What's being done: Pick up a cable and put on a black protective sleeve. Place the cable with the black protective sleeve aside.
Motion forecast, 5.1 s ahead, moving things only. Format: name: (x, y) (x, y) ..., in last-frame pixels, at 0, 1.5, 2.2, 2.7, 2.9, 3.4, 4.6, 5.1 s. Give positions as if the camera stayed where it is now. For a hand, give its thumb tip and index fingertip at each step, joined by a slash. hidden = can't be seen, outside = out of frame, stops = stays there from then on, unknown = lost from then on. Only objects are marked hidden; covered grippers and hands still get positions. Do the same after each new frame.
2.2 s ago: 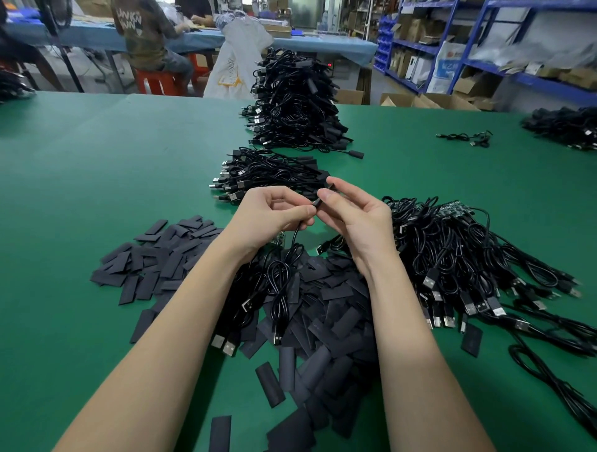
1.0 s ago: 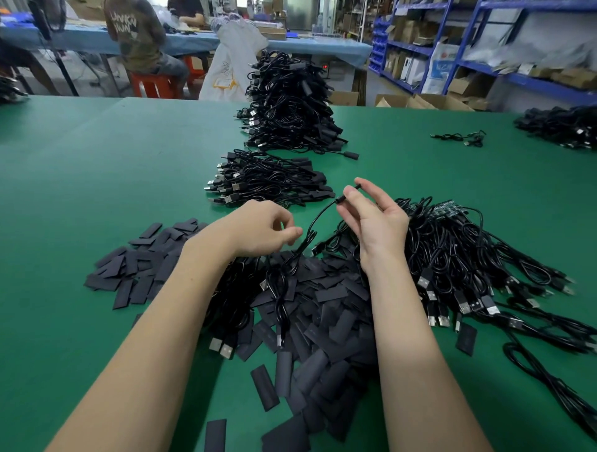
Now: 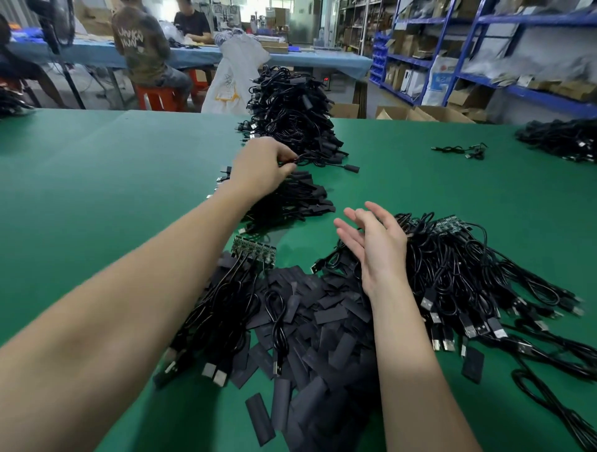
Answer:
bunch of USB cables joined by a circuit board strip: (227, 303) (226, 304) (229, 309) (220, 317) stops
flat black protective sleeve: hidden hidden hidden hidden hidden (312, 294) (322, 218) (319, 214)
left hand: (294, 163)/(294, 155) (283, 229)/(287, 229) (282, 222)/(288, 226) (277, 213)/(271, 208) (286, 233)/(284, 224) (281, 237)/(278, 226) (290, 233)/(290, 230) (294, 238)/(296, 236)
right hand: (357, 212)/(365, 202) (279, 234)/(285, 230) (287, 229)/(283, 225) (292, 225)/(291, 226) (296, 238)/(295, 231) (306, 306)/(298, 292) (316, 222)/(314, 216) (316, 215)/(313, 210)

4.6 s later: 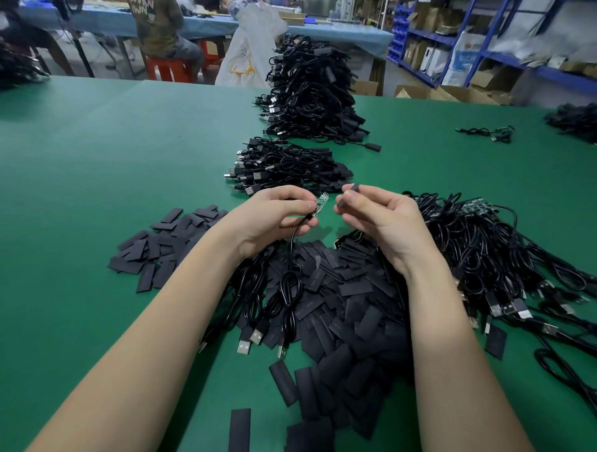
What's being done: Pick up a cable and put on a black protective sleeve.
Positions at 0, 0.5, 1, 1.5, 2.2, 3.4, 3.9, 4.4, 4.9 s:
flat black protective sleeve: (350, 193) (347, 189) (343, 196) (342, 200) (337, 198) (337, 200) (337, 195) (339, 198) (343, 198)
left hand: (315, 207)/(316, 205) (319, 212)/(322, 211) (319, 216)/(322, 213) (316, 215)/(318, 212) (322, 211)/(319, 210) (325, 216)/(319, 214) (323, 212)/(318, 210) (324, 214)/(320, 211) (326, 215)/(324, 214)
right hand: (343, 197)/(341, 191) (344, 190)/(341, 185) (343, 197)/(336, 189) (341, 199)/(333, 192) (334, 199)/(331, 196) (332, 199)/(329, 201) (326, 201)/(325, 199) (332, 201)/(330, 196) (340, 202)/(337, 197)

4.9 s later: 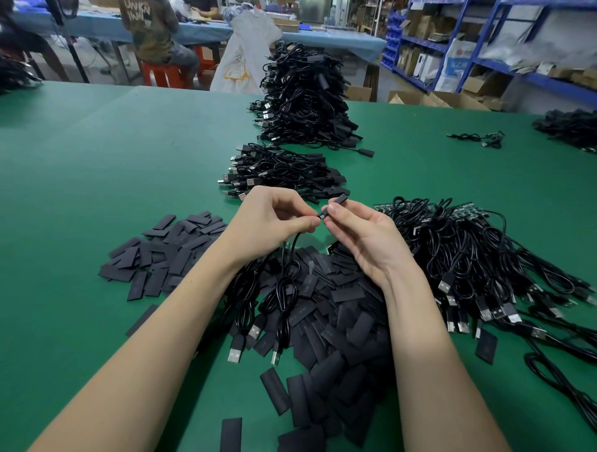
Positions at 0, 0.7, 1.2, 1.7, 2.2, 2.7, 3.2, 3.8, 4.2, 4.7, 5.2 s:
coiled black USB cable: (285, 296) (284, 299) (285, 298) (286, 297) (287, 295) (287, 295) (286, 295) (287, 294) (298, 279) (314, 229) (316, 203)
flat black protective sleeve: (334, 205) (333, 207) (330, 206) (332, 206) (331, 202) (327, 200) (322, 198) (328, 200) (349, 196) (309, 129) (354, 133)
left hand: (318, 222)/(315, 221) (314, 224)/(310, 223) (313, 223)/(309, 223) (316, 220)/(312, 217) (318, 220)/(312, 214) (315, 217)/(307, 212) (311, 219)/(306, 214) (315, 224)/(314, 228) (322, 225)/(319, 232) (320, 191)/(314, 194) (331, 186)/(336, 184)
right hand: (331, 209)/(328, 204) (329, 211)/(326, 201) (326, 211)/(321, 202) (328, 211)/(322, 201) (327, 204)/(324, 194) (328, 196)/(331, 183) (320, 201)/(329, 180) (328, 197)/(333, 183) (355, 187)/(364, 175) (317, 218)/(316, 204) (323, 203)/(326, 193)

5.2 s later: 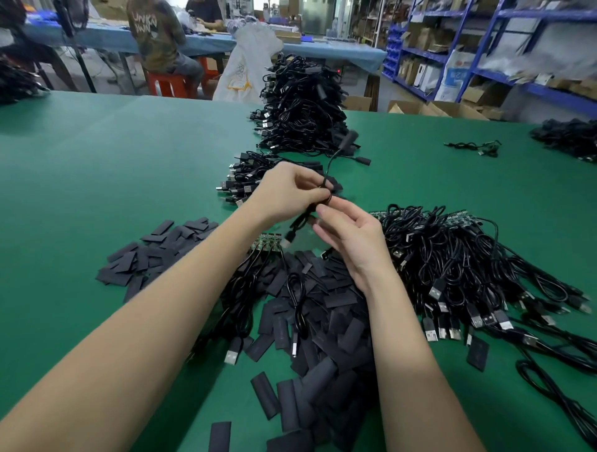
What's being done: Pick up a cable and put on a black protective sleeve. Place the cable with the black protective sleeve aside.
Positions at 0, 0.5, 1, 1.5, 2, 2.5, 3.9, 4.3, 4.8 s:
coiled black USB cable: (311, 209) (287, 173) hidden hidden hidden hidden hidden hidden hidden
coiled black USB cable: (297, 294) (297, 294) (297, 294) (292, 308) (290, 313) (286, 296) (284, 305) (284, 304) (283, 313)
flat black protective sleeve: hidden hidden hidden hidden hidden hidden (294, 225) (297, 226) (322, 204)
left hand: (325, 192)/(331, 190) (300, 164)/(298, 143) (276, 232)/(270, 229) (289, 219)/(290, 216) (281, 222)/(292, 218) (281, 211)/(276, 206) (290, 229)/(290, 217) (291, 226)/(289, 214) (301, 233)/(304, 226)
right hand: (317, 209)/(321, 199) (329, 207)/(323, 204) (316, 211)/(309, 210) (283, 222)/(288, 220) (284, 225)/(282, 220) (295, 221)/(293, 223) (294, 227)/(296, 226) (293, 230)/(295, 221) (323, 202)/(318, 198)

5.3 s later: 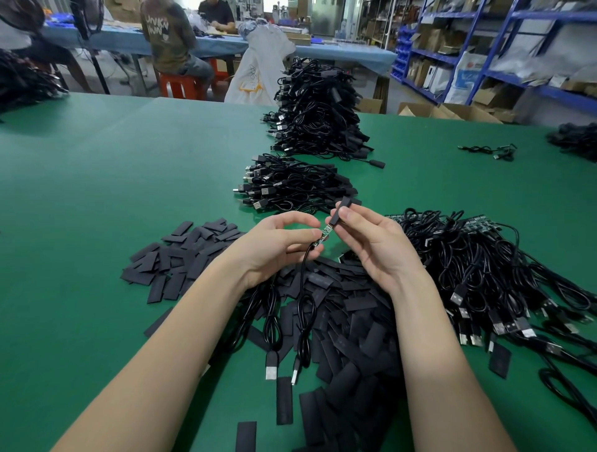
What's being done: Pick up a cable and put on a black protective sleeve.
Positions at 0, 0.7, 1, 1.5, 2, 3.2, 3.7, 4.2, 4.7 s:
coiled black USB cable: (304, 315) (304, 314) (304, 313) (305, 312) (304, 314) (306, 296) (308, 294) (308, 290) (308, 288)
right hand: (342, 212)/(335, 207) (341, 213)/(335, 206) (340, 215)/(335, 205) (342, 214)/(336, 205) (344, 219)/(335, 207) (344, 215)/(337, 211) (340, 218)/(332, 214) (341, 218)/(336, 212) (337, 207)/(339, 192)

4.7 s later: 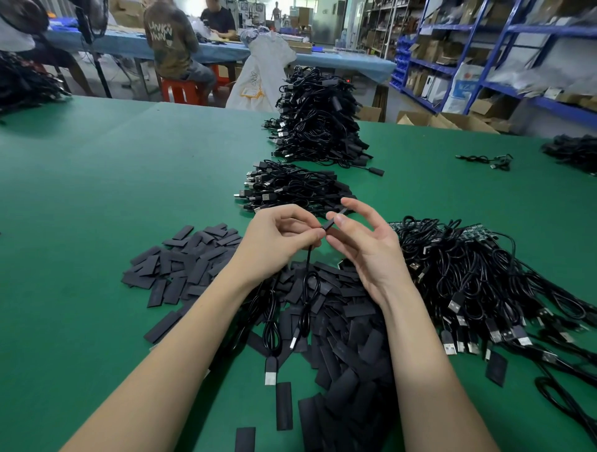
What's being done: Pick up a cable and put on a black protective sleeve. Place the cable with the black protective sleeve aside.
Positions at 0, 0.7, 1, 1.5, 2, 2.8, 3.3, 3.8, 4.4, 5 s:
coiled black USB cable: (308, 294) (307, 292) (308, 293) (307, 294) (307, 293) (307, 294) (307, 293) (316, 239) (302, 182) hidden
flat black protective sleeve: (336, 219) (333, 218) (333, 219) (333, 219) (333, 218) (331, 218) (339, 211) (357, 175) hidden hidden
left hand: (323, 234)/(318, 230) (324, 234)/(319, 231) (324, 234)/(319, 231) (322, 234)/(317, 233) (321, 236)/(317, 233) (320, 238)/(315, 234) (318, 237)/(315, 233) (334, 194)/(336, 190) (316, 169)/(322, 172) (293, 225)/(289, 227)
right hand: (338, 215)/(340, 199) (337, 216)/(337, 204) (337, 216)/(339, 205) (334, 216)/(337, 205) (332, 216)/(337, 203) (331, 217)/(334, 203) (333, 213)/(341, 196) (379, 209)/(368, 206) (367, 212)/(355, 212) (348, 217)/(336, 219)

